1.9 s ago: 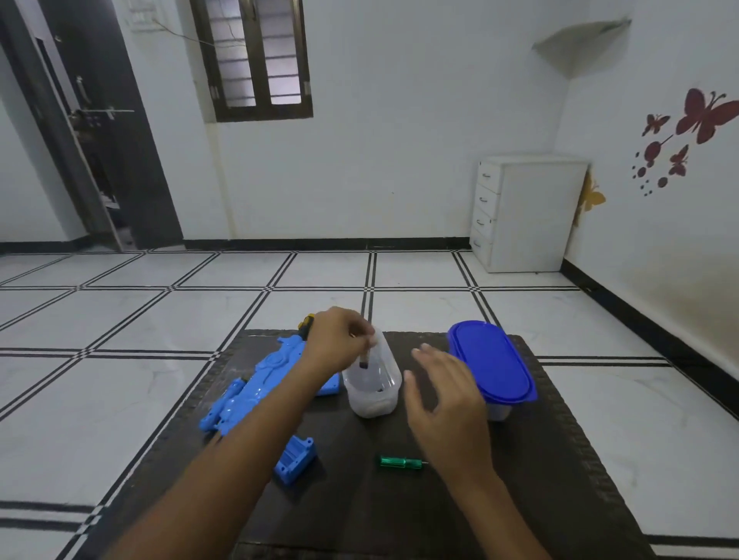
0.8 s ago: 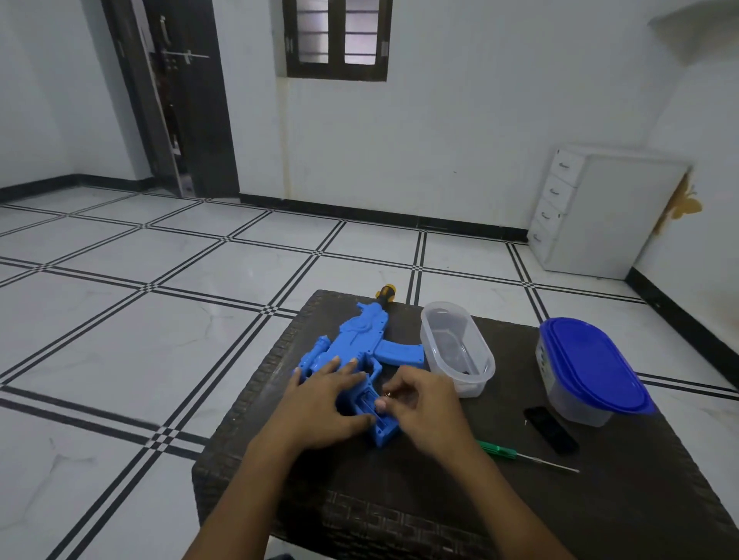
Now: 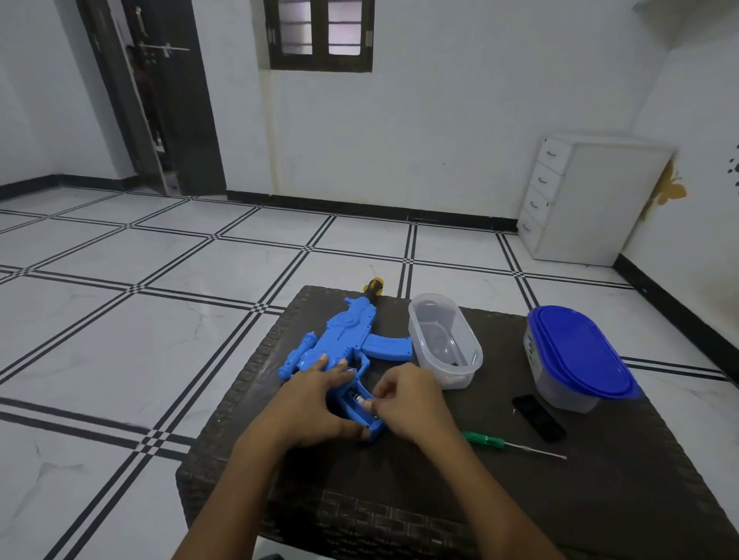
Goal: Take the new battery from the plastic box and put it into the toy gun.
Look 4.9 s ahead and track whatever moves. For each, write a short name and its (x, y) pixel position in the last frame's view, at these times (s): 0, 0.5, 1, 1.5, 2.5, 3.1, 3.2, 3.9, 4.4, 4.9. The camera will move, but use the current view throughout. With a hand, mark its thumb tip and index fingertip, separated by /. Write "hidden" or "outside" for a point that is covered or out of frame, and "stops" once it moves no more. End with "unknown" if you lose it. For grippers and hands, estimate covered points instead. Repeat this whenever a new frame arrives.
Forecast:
small cylindrical battery: hidden hidden (403, 338) (358, 410) (364, 415) stops
small cylindrical battery: hidden hidden hidden hidden hidden hidden hidden hidden (431, 355) (393, 381)
left hand: (369, 431)/(356, 360) (370, 428)/(357, 360) (373, 437)/(359, 372) (348, 441)/(355, 372) (349, 438)/(357, 374) (348, 432)/(357, 375) (348, 430)/(358, 375) (360, 413)/(356, 377) (362, 400)/(350, 377) (352, 387)/(352, 385)
right hand: (364, 399)/(373, 398) (449, 354)/(443, 358) (404, 352)/(393, 322) (364, 416)/(347, 388) (370, 419)/(354, 406) (453, 339)/(444, 319) (459, 353)/(456, 334) (449, 355)/(440, 360) (428, 343)/(419, 346) (390, 374)/(394, 368)

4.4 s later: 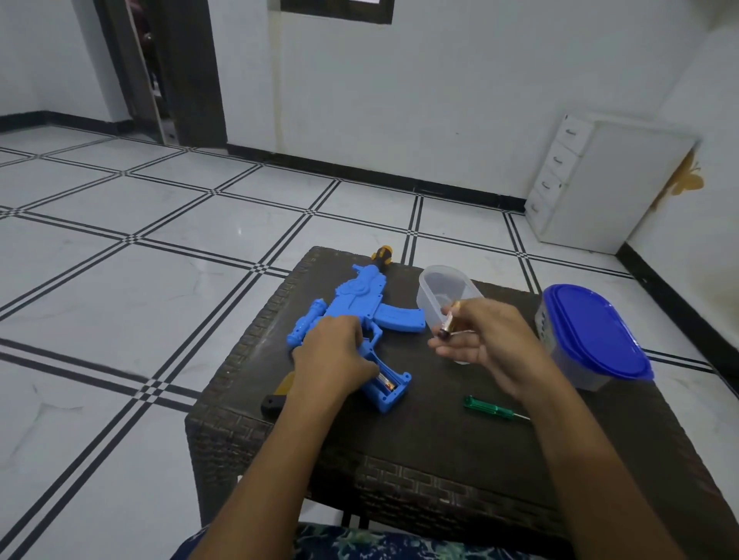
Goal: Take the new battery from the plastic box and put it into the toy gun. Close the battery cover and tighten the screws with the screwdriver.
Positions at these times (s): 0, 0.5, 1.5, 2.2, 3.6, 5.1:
small cylindrical battery: (447, 324) (406, 350) (371, 373) hidden (390, 380) (390, 380)
clear plastic box: (449, 304) (449, 304) (449, 304) (449, 304) (458, 327) (458, 328)
blue oval lid: (599, 330) (599, 330) (599, 330) (596, 325) (459, 299) (466, 304)
left hand: (374, 364)/(364, 341) (366, 351)/(366, 348) (351, 352)/(360, 329) (441, 347)/(459, 309) (446, 299)/(431, 285) (449, 275)/(444, 265)
right hand: (448, 312)/(438, 315) (407, 341)/(410, 334) (364, 381)/(366, 377) (559, 365)/(591, 339) (499, 318)/(500, 309) (525, 370)/(530, 366)

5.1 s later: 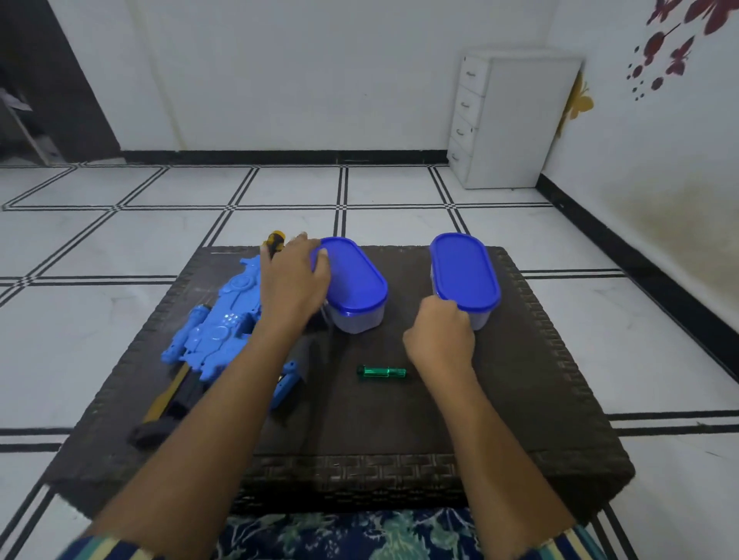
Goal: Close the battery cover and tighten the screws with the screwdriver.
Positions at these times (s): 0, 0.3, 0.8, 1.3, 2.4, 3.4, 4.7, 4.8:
black battery cover: hidden hidden (428, 339) hidden (259, 379) (271, 380) (265, 372) (265, 371)
left hand: (321, 249)/(319, 240) (280, 339)/(280, 324) (262, 341)/(275, 331) (261, 351)/(279, 344) (241, 359)/(256, 336) (257, 363)/(255, 331) (282, 389)/(268, 340) (282, 394)/(269, 341)
right hand: (417, 325)/(421, 320) (423, 333)/(425, 326) (435, 345)/(433, 328) (417, 340)/(419, 332) (262, 393)/(268, 372) (287, 388)/(267, 362) (294, 373)/(285, 365) (293, 374)/(285, 363)

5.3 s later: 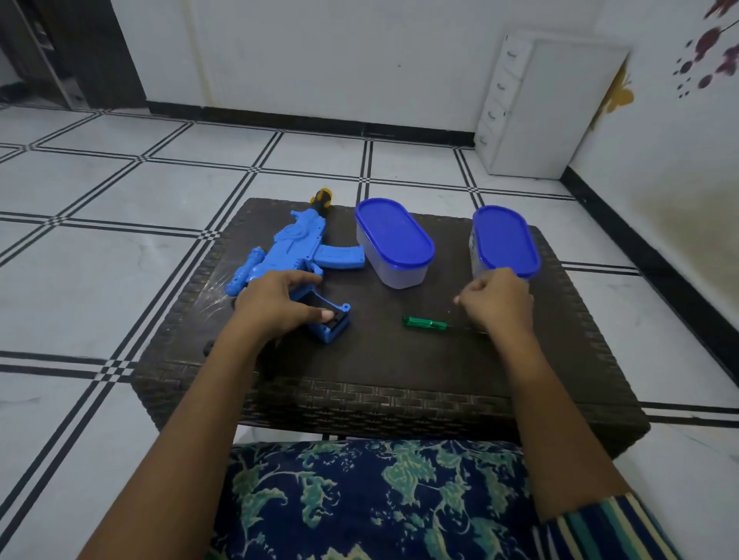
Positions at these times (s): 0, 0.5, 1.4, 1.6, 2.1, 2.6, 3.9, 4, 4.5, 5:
green-handled screwdriver: (442, 326) (442, 326) (442, 326) (442, 326) (442, 326) (442, 326) (358, 251) (353, 253) (348, 257) (343, 267)
tiny metal screw: (450, 309) (446, 312) (328, 313) (329, 313) (332, 323) (335, 322) (329, 318) stops
left hand: (334, 313)/(321, 274) (324, 305)/(320, 275) stops
right hand: (463, 294)/(464, 297) (446, 307)/(454, 305) (342, 312)/(334, 315) (344, 314)/(334, 316) (334, 319)/(331, 320) (353, 284)/(350, 278) (357, 259)/(370, 211) (354, 264)/(362, 215) (346, 267)/(356, 221) (351, 248)/(351, 222)

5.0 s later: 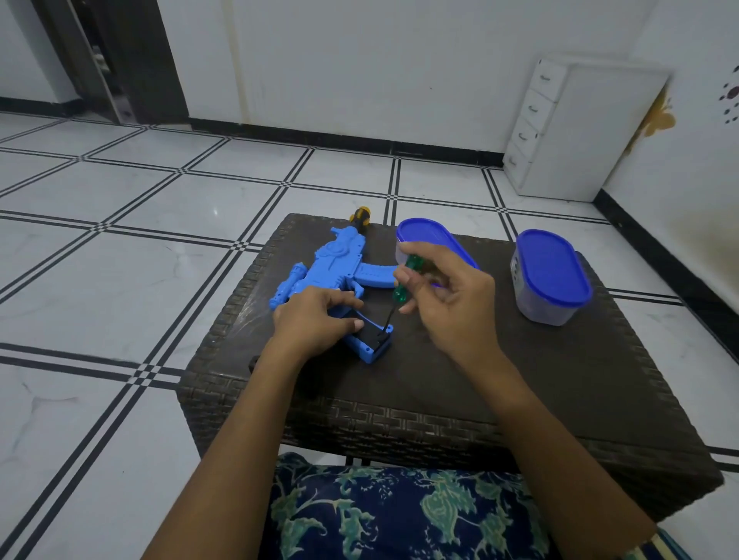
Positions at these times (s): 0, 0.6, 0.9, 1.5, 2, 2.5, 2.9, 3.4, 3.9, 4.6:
green-handled screwdriver: (402, 292) (406, 282) (408, 283) (403, 280) (391, 284) (400, 292) (401, 285) (410, 293) (475, 297) (452, 311)
left hand: (363, 320)/(364, 303) (363, 321)/(364, 302) (363, 321)/(364, 303) (365, 322)/(367, 305) (365, 323)/(366, 306) (364, 322)/(366, 303) (363, 322)/(364, 305) (365, 322)/(364, 304) (386, 300)/(384, 299) (454, 299)/(443, 333)
right hand: (402, 270)/(403, 244) (400, 276)/(406, 240) (399, 273)/(405, 246) (391, 278)/(405, 243) (391, 284)/(396, 243) (396, 275)/(391, 238) (386, 288)/(388, 242) (381, 293)/(407, 270) (452, 294)/(460, 283) (445, 330)/(450, 324)

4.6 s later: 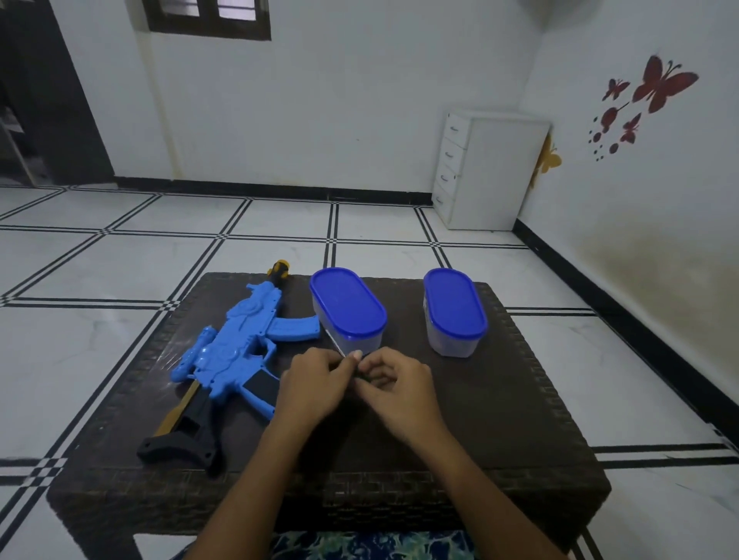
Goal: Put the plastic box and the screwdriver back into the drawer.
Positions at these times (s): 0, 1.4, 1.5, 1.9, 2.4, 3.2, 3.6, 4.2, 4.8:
clear plastic box: (349, 321) (387, 337) (384, 337) (384, 333) (357, 267) outside outside outside outside
blue oval lid: (348, 301) (387, 314) (384, 314) (385, 313) (358, 256) outside outside outside outside
plastic box with blue lid: (454, 313) (454, 313) (453, 312) (444, 324) (410, 279) outside outside outside outside
green-handled screwdriver: (349, 360) (338, 329) (335, 328) (336, 327) (317, 271) outside outside outside outside
left hand: (358, 346)/(352, 380) (374, 317)/(355, 339) (372, 315)/(353, 338) (372, 314)/(354, 337) (346, 265)/(333, 280) outside outside outside outside
right hand: (351, 378)/(357, 371) (485, 305)/(501, 314) (477, 301)/(485, 321) (470, 320)/(465, 334) (427, 292)/(428, 294) outside outside outside outside/(270, 7)

